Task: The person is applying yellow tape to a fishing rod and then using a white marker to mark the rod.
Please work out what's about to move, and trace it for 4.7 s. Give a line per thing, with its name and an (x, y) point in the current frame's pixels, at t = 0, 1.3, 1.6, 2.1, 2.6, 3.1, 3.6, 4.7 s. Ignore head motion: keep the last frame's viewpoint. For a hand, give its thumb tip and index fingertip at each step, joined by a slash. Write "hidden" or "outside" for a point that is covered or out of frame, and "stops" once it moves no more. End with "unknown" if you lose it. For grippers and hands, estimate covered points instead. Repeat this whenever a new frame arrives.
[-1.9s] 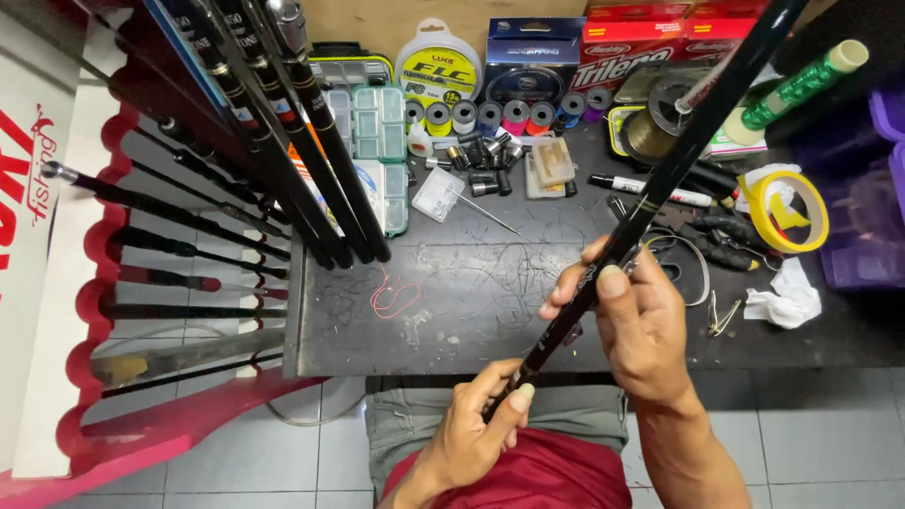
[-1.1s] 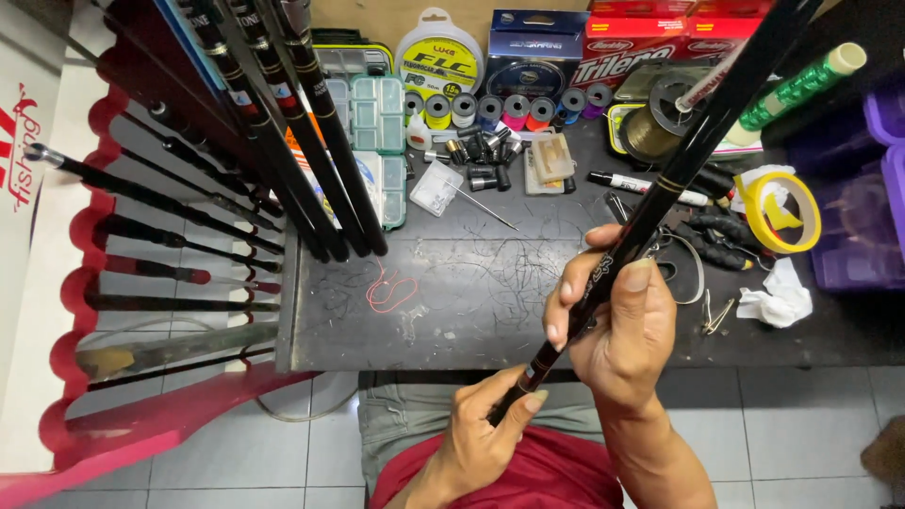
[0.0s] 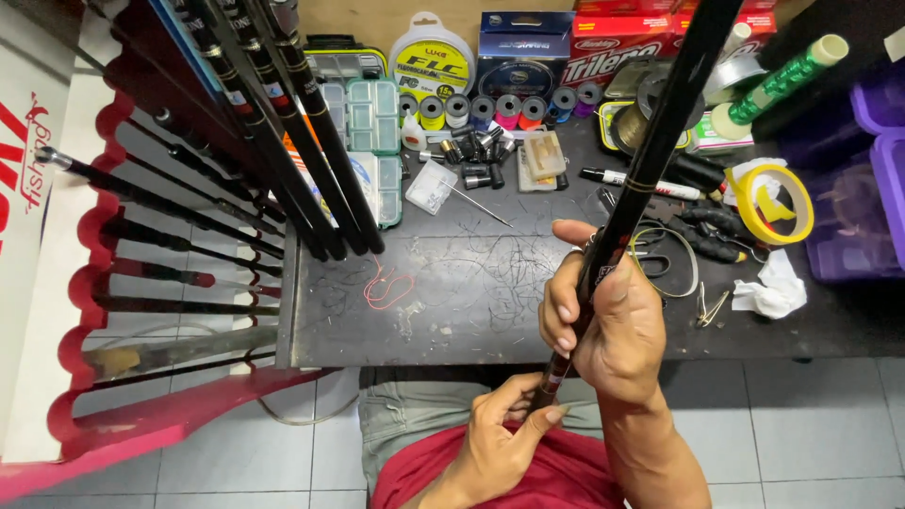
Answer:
black fishing rod with metal reel seat: (633, 201) (562, 215) (483, 189) (410, 204) (385, 211) (379, 219) (380, 218) (530, 187)
left hand: (561, 409)/(554, 386) (570, 318)/(574, 272) (536, 298)/(547, 243) (494, 308)/(514, 274) (475, 325)/(503, 273) (470, 325)/(502, 284) (471, 325)/(503, 284) (552, 262)/(551, 231)
right hand: (614, 277)/(562, 228) (596, 371)/(577, 269) (549, 389)/(527, 351) (543, 394)/(540, 356) (543, 401)/(540, 362) (541, 403)/(544, 365) (541, 403)/(544, 365) (518, 383)/(498, 364)

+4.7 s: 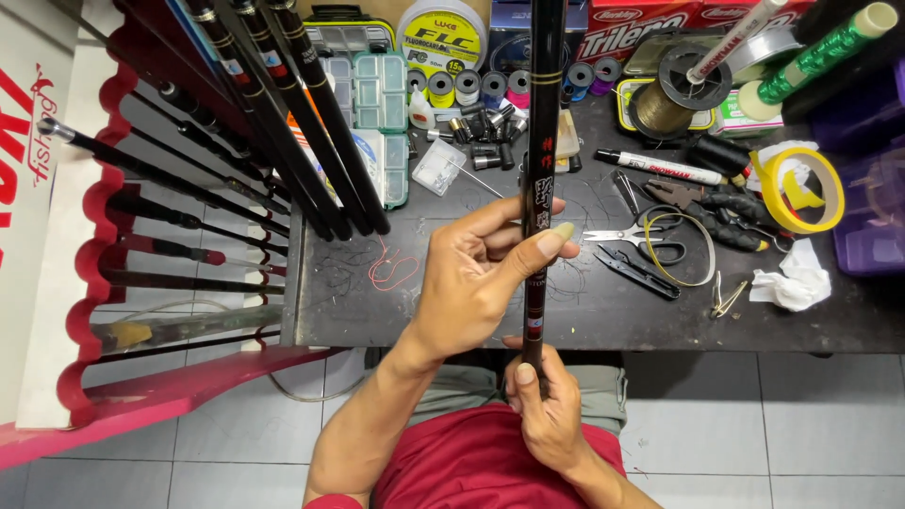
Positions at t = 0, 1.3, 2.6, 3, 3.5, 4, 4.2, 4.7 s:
black fishing rod with metal reel seat: (542, 163) (537, 155) (599, 196) (654, 208) (641, 214) (667, 231) (691, 253) (663, 247)
left hand: (562, 241)/(562, 209) (553, 224)/(558, 198) (552, 288)/(548, 293) (540, 290)/(540, 251) (530, 282)/(525, 247) (549, 290)/(544, 249) (562, 355)/(575, 300) (524, 375)/(533, 379)
right hand: (524, 366)/(504, 347) (519, 357)/(509, 342) (590, 347)/(572, 297) (584, 261)/(554, 230) (543, 231)/(541, 258) (570, 254)/(557, 252) (587, 300)/(578, 291) (527, 346)/(516, 333)

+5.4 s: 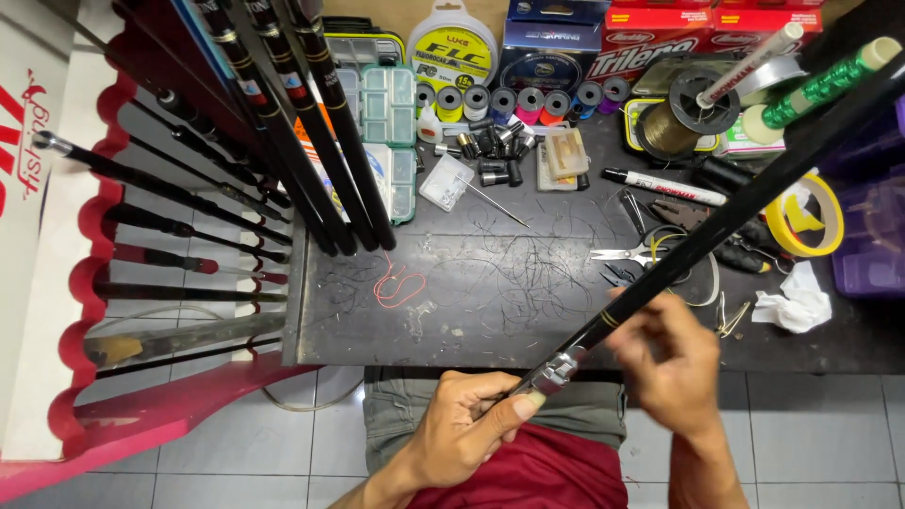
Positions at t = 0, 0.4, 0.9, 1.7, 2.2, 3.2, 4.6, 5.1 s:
black fishing rod with metal reel seat: (672, 266) (662, 230) (651, 217) (631, 197) (621, 189) (599, 201) (606, 209) (603, 210)
thin yellow tape roll: (686, 269) (684, 266) (680, 266) (676, 252) (657, 259) (547, 309) (536, 308) (534, 307)
left hand: (533, 399)/(505, 439) (508, 401)/(490, 436) (503, 390)/(488, 426) (492, 382)/(490, 409) (491, 372)/(489, 398) (492, 371)/(496, 382) (499, 372)/(509, 364) (498, 372)/(507, 363)
right hand: (619, 337)/(619, 298) (650, 289)/(672, 286) (648, 282)/(659, 289) (654, 263)/(657, 266) (668, 283)/(670, 240) (566, 327)/(551, 317) (556, 326)/(554, 310) (552, 324)/(553, 312)

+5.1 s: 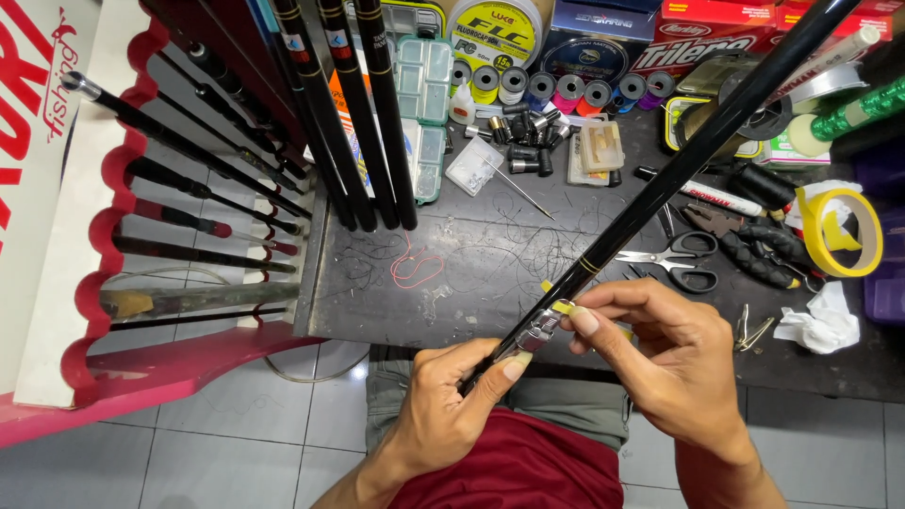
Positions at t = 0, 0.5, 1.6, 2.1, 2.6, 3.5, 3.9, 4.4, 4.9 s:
black fishing rod with metal reel seat: (643, 206) (642, 207) (644, 208) (643, 208) (643, 209) (670, 223) (629, 209) (618, 203) (637, 214)
thin yellow tape roll: (559, 301) (558, 302) (558, 303) (556, 300) (554, 298) (548, 306) (604, 333) (630, 349) (614, 340)
left hand: (516, 363)/(525, 356) (516, 363)/(524, 355) (517, 365)/(524, 359) (516, 364)/(523, 359) (515, 365)/(522, 362) (530, 372)/(531, 372) (519, 365)/(502, 399) (509, 368)/(507, 397) (507, 382)/(520, 414)
right hand: (577, 320)/(578, 307) (575, 321)/(576, 310) (575, 321)/(575, 310) (570, 320)/(578, 309) (565, 317)/(577, 311) (572, 314)/(581, 281) (608, 340)/(593, 332) (669, 389)/(659, 392) (661, 354)/(653, 361)

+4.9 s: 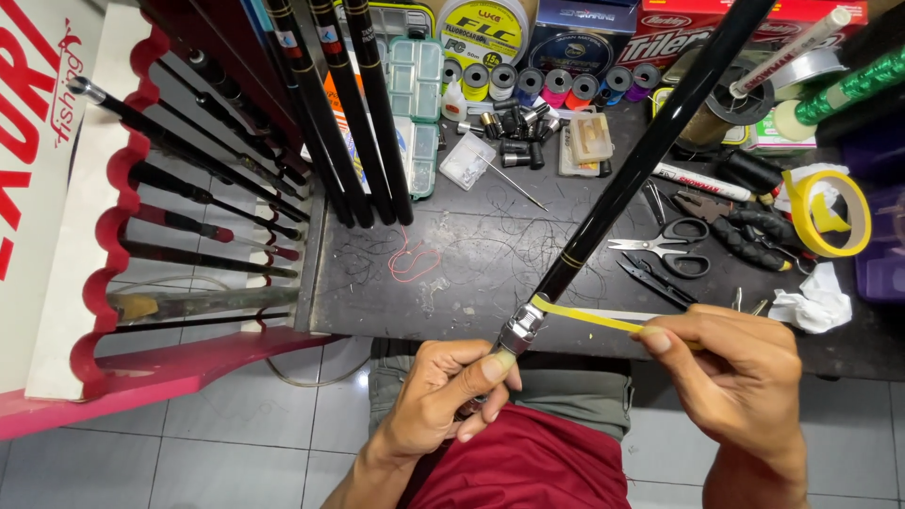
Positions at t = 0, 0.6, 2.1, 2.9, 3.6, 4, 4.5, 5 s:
black fishing rod with metal reel seat: (622, 194) (624, 220) (583, 329) (587, 314) (579, 236) (595, 227) (588, 223) (597, 220)
thin yellow tape roll: (605, 318) (598, 319) (522, 326) (517, 286) (535, 282) (620, 353) (609, 350) (603, 349)
left hand: (502, 361)/(516, 393) (503, 376)/(520, 416) (492, 385)/(456, 420) (491, 374)/(453, 395) (470, 332)/(450, 338) (484, 329)/(461, 317) (472, 335)/(452, 319) (483, 338)/(462, 325)
right hand: (650, 329)/(644, 337) (628, 315)/(620, 321) (526, 322)/(525, 280) (495, 285)/(495, 270) (567, 351)/(593, 266) (653, 446)/(634, 409) (643, 379)/(679, 443) (637, 380)/(667, 444)

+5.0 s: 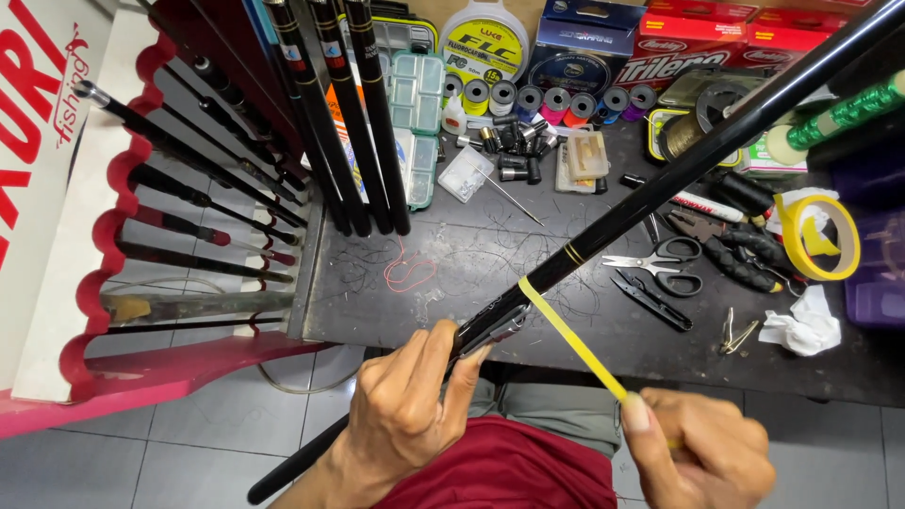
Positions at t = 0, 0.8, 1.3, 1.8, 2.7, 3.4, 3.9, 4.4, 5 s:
black fishing rod with metal reel seat: (594, 238) (626, 225) (636, 238) (647, 260) (675, 261) (687, 249) (698, 231) (662, 226) (608, 217)
thin yellow tape roll: (597, 365) (588, 345) (587, 342) (590, 345) (577, 336) (575, 302) (602, 311) (629, 320) (589, 321)
left hand: (478, 350)/(458, 337) (484, 364)/(479, 372) (486, 374)/(477, 409) (487, 389)/(491, 422) (523, 387)/(527, 418) (543, 365)/(553, 387) (613, 329)/(595, 278) (593, 328)/(585, 280) (566, 323)/(556, 274)
right hand: (629, 397)/(658, 462) (614, 360)/(635, 416) (610, 344)/(631, 398) (608, 339)/(635, 395) (583, 346)/(561, 325) (600, 324)/(579, 313) (615, 310)/(590, 303) (657, 308)/(624, 308) (654, 291)/(661, 276)

